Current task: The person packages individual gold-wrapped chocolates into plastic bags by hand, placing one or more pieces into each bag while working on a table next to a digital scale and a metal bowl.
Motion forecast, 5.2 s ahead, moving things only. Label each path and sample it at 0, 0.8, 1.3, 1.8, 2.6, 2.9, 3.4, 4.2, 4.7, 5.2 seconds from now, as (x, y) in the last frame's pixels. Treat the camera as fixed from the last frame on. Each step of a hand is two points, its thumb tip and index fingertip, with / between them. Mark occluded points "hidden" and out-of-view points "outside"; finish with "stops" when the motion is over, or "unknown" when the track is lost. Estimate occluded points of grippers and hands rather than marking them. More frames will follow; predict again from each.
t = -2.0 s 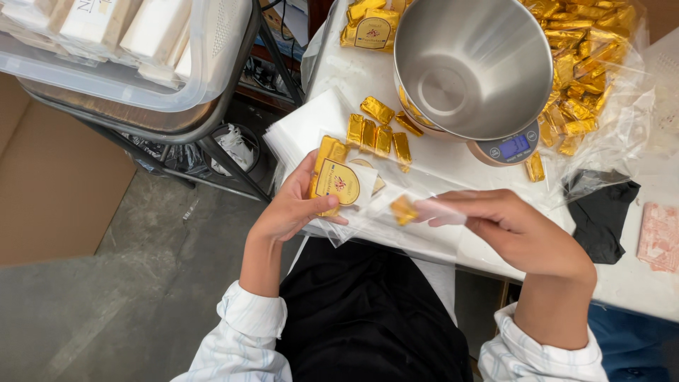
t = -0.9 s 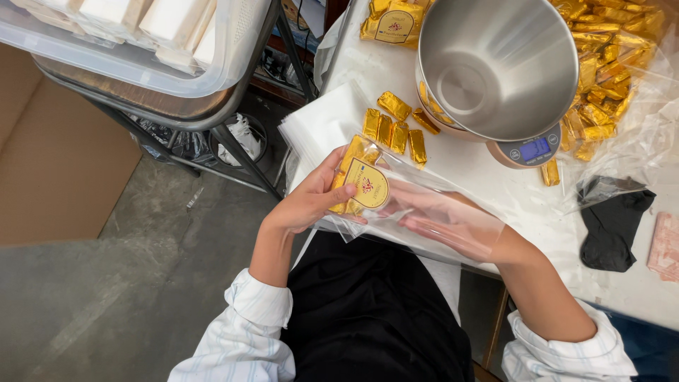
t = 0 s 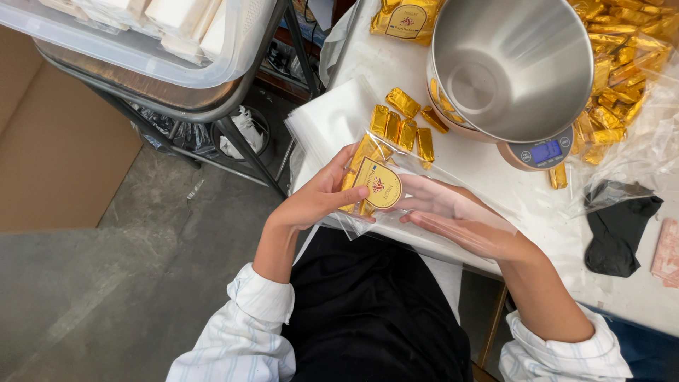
clear plastic bag with yellow label and chocolates: (397, 193) (397, 194) (397, 191) (396, 194) (366, 173) (332, 137) (337, 144) stops
gold-wrapped chocolate: (425, 145) (425, 145) (425, 145) (425, 145) (425, 145) (425, 145) (448, 172) (464, 199) stops
left hand: (371, 193)/(378, 143) (368, 210)/(370, 138) (371, 207)/(367, 136) (373, 209)/(371, 137) (339, 176)/(339, 132) (307, 156)/(307, 126) (310, 156)/(312, 126) stops
right hand: (408, 219)/(383, 186) (405, 230)/(379, 198) (410, 216)/(389, 186) (393, 215)/(369, 190) (462, 214)/(435, 174) (444, 178)/(437, 167) (444, 178)/(446, 160) (460, 197)/(465, 185) (460, 196)/(471, 196) (469, 188)/(459, 183)

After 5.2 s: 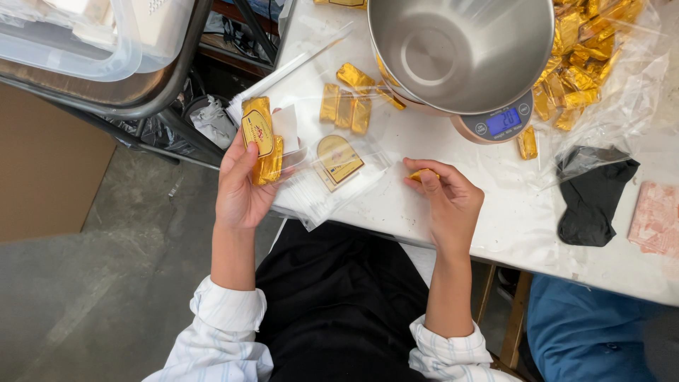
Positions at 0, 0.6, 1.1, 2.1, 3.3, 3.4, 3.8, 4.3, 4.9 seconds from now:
clear plastic bag with yellow label and chocolates: (283, 131) (281, 130) (297, 134) (317, 163) (311, 173) (308, 173) (263, 123) (272, 125) (297, 140)
gold-wrapped chocolate: (423, 175) (406, 211) (400, 214) (296, 191) hidden hidden hidden hidden hidden
gold-wrapped chocolate: (361, 116) (361, 116) (361, 116) (361, 116) (361, 116) (361, 116) (361, 116) (377, 118) (409, 122)
left hand: (251, 146)/(258, 115) (251, 145)/(259, 115) (267, 150)/(262, 113) (281, 160)/(297, 126) (285, 173)/(297, 130) (286, 175)/(293, 122) (238, 145)/(249, 117) (245, 149)/(254, 119) (268, 158)/(270, 121)
right hand: (424, 167)/(416, 162) (408, 226)/(425, 173) (391, 220)/(399, 209) (306, 186)/(291, 181) (312, 211)/(275, 171) (311, 217)/(270, 162) (388, 131)/(383, 140) (357, 147)/(356, 137) (416, 132)/(392, 141)

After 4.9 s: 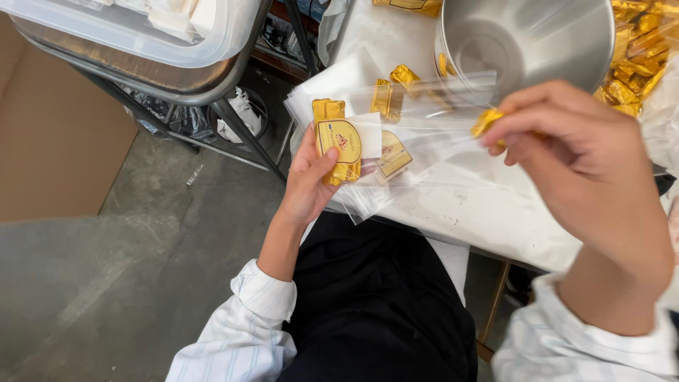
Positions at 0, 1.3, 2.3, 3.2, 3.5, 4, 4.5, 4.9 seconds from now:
clear plastic bag with yellow label and chocolates: (363, 135) (433, 256) (427, 252) (424, 259) (365, 221) (325, 194) (335, 192) (351, 205)
gold-wrapped chocolate: (487, 124) (419, 223) hidden hidden hidden hidden hidden hidden
gold-wrapped chocolate: (441, 98) (441, 98) (441, 98) (441, 98) (441, 98) (436, 87) (456, 164) (448, 192)
left hand: (336, 151)/(335, 115) (406, 264)/(410, 217) (405, 259)/(408, 214) (409, 271)/(406, 228) (354, 218)/(340, 194) (310, 201)/(301, 181) (323, 200)/(307, 172) (342, 210)/(323, 181)
right hand: (509, 133)/(485, 140) (467, 280)/(425, 225) (461, 287)/(416, 243) (503, 266)/(469, 236) (528, 249)/(506, 246) (403, 114)/(429, 85) (458, 178)/(462, 146) (452, 205)/(419, 190)

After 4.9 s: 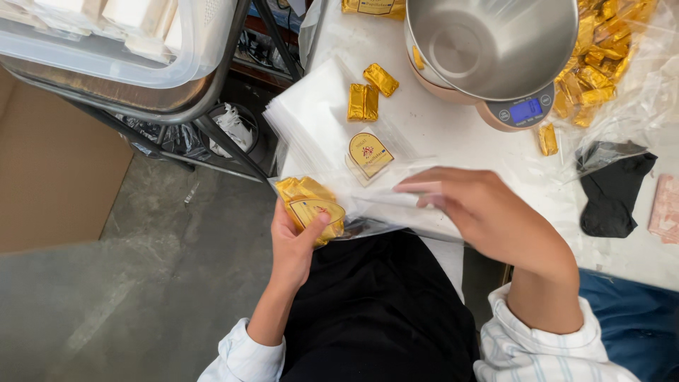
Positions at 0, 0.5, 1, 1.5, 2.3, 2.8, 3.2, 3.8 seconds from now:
clear plastic bag with yellow label and chocolates: (335, 208) (369, 217) (390, 229) (390, 227) (287, 191) (310, 191) (323, 197) (373, 226)
gold-wrapped chocolate: (426, 186) (413, 232) (389, 236) hidden hidden hidden hidden hidden
gold-wrapped chocolate: (381, 79) (381, 79) (381, 79) (381, 79) (376, 75) (425, 115) (407, 181) (375, 220)
gold-wrapped chocolate: (371, 103) (371, 103) (371, 103) (371, 103) (371, 103) (366, 126) stops
left hand: (326, 213)/(307, 187) (344, 219)/(340, 188) (349, 228)/(362, 197) (365, 262)/(358, 184) (275, 232)/(245, 168) (298, 230)/(279, 166) (310, 239)/(289, 171) (354, 257)/(346, 189)
right hand: (429, 200)/(396, 188) (410, 241)/(421, 234) (422, 243)/(385, 234) (410, 242)/(383, 235) (395, 103)/(386, 56) (443, 112)/(434, 107) (424, 188)/(415, 173) (454, 232)/(405, 237)

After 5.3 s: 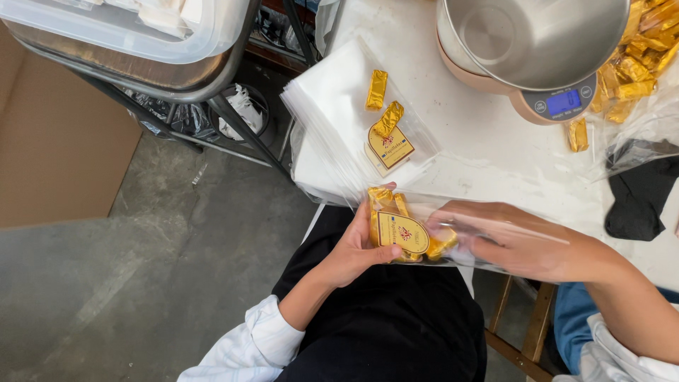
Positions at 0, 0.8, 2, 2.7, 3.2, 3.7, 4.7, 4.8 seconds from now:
clear plastic bag with yellow label and chocolates: (426, 230) (426, 228) (422, 228) (427, 250) (425, 246) (428, 248) (442, 254) (441, 253)
gold-wrapped chocolate: (441, 243) (426, 232) (424, 238) (422, 253) (418, 256) (425, 260) hidden hidden
left hand: (400, 251)/(393, 184) (399, 251)/(390, 188) (398, 221)/(395, 188) (402, 221)/(407, 215) (398, 217)/(407, 206) (393, 212)/(412, 206) (403, 220)/(419, 206) (403, 219)/(419, 205)
right hand: (457, 233)/(425, 232) (435, 231)/(420, 212) (475, 258)/(441, 256) (471, 292)/(432, 253) (477, 292)/(421, 261) (485, 292)/(454, 279) (605, 298)/(556, 253) (581, 294)/(530, 252)

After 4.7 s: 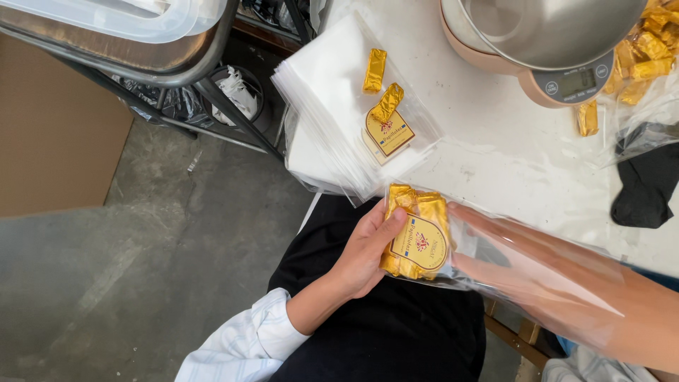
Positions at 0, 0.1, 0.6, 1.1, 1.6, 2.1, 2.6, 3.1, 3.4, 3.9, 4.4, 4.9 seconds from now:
clear plastic bag with yellow label and chocolates: (443, 245) (442, 244) (425, 229) (350, 167) (306, 153) (328, 161) (347, 171) (350, 164) (362, 171) (404, 197) (421, 206) (419, 207)
gold-wrapped chocolate: (387, 103) (387, 103) (387, 103) (387, 103) (418, 124) (464, 157) (492, 125) (513, 147) (500, 152) (441, 229) (425, 233) (419, 229)
left hand: (403, 210)/(420, 195) (403, 209)/(419, 193) (394, 207)/(404, 181) (322, 161)/(323, 131) (260, 152)/(267, 127) (284, 158)/(293, 131) (306, 167)/(313, 137) (305, 163)/(317, 133) (321, 168)/(329, 138) (366, 180)/(376, 152) (386, 195)/(391, 157) (389, 199)/(392, 159)
right hand: (612, 290)/(562, 245) (587, 287)/(536, 243) (487, 255)/(418, 220) (514, 174)/(481, 188) (406, 128)/(398, 109) (475, 151)/(465, 142) (507, 131)/(516, 120) (533, 151)/(537, 162) (528, 151)/(514, 163) (474, 205)/(426, 227) (441, 218)/(439, 234) (429, 226)/(427, 223)

